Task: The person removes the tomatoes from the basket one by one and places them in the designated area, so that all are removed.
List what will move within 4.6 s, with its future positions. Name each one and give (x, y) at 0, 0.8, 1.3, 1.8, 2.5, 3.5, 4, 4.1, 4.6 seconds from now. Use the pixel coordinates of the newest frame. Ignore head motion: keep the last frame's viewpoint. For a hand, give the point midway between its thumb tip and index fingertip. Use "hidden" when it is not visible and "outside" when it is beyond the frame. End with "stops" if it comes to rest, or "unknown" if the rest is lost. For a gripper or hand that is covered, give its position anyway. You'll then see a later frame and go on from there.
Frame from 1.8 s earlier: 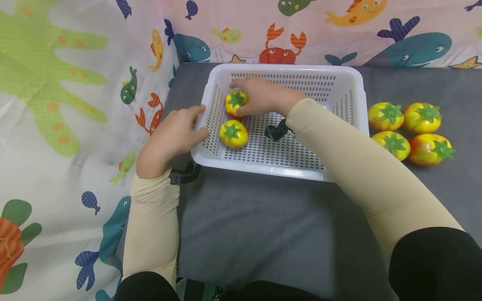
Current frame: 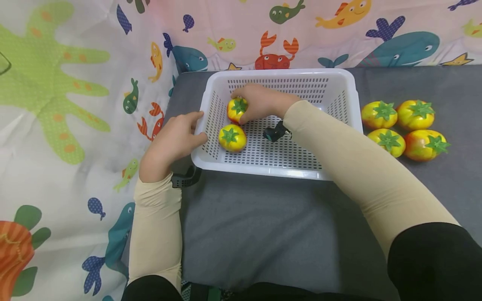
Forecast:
yellow-red toy tomato: (238, 110) (239, 104) (240, 97) (245, 98) (251, 102) (260, 110) (269, 111) (270, 111) (273, 118)
right hand: (236, 112) (236, 106) (238, 99) (243, 99) (251, 103) (261, 110) (270, 111) (270, 111) (273, 118)

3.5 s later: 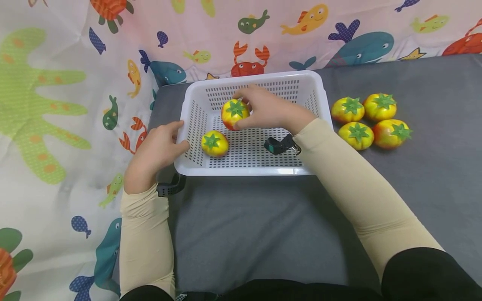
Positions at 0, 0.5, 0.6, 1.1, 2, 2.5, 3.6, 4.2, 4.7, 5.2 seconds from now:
yellow-red toy tomato: (235, 115) (243, 115) (244, 115) (247, 121) (277, 118) (301, 115) (360, 129) (367, 150) (366, 162) (366, 165)
right hand: (236, 114) (244, 115) (244, 115) (247, 121) (277, 117) (299, 115) (359, 127) (365, 149) (364, 162) (364, 165)

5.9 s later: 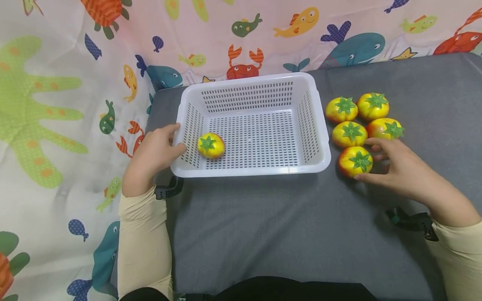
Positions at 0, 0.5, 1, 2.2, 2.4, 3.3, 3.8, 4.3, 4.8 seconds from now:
right hand: (361, 161) (361, 160) (356, 145) (287, 122) (280, 123) (247, 124) (233, 125) (220, 126) (215, 132)

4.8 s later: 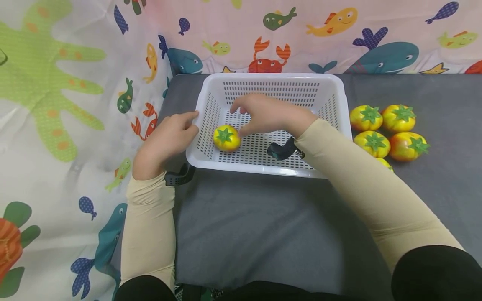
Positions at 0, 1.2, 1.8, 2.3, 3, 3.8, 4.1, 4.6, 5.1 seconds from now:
yellow toy tomato: (227, 139) (226, 138) (225, 137) (229, 131) (234, 125) (243, 124) (252, 123) (260, 124) (273, 122)
right hand: (236, 126) (229, 138) (229, 138) (232, 133) (238, 125) (247, 126) (255, 124) (265, 126) (276, 123)

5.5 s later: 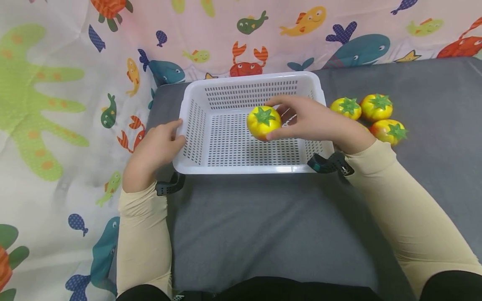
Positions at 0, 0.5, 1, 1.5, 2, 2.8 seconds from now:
yellow toy tomato: (264, 123) (285, 124) (306, 125) (336, 126) (364, 135) (402, 153)
right hand: (267, 124) (289, 124) (311, 124) (341, 126) (370, 133) (405, 151)

